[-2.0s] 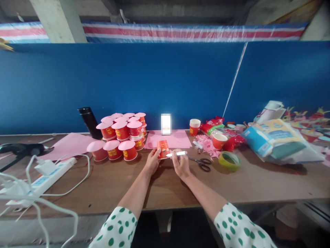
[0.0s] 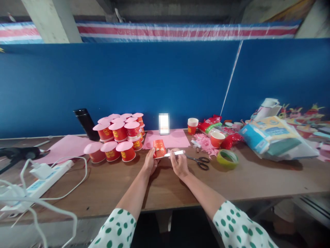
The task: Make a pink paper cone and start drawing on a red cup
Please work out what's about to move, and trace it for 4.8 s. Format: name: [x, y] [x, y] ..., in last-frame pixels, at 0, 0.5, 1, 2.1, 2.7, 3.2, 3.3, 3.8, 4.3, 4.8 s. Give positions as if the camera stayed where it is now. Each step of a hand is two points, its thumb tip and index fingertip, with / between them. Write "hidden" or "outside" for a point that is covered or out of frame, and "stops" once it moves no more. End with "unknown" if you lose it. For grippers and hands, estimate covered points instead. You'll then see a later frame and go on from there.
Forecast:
right hand: [172, 152]/[169, 157] [170, 152]/[166, 154] [169, 154]/[166, 154] stops

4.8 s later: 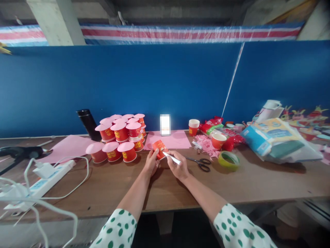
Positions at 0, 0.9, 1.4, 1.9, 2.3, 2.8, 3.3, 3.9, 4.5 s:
right hand: [170, 156]/[167, 154] [170, 156]/[168, 155] [171, 156]/[169, 155] [171, 155]/[169, 156] [172, 156]/[170, 158] stops

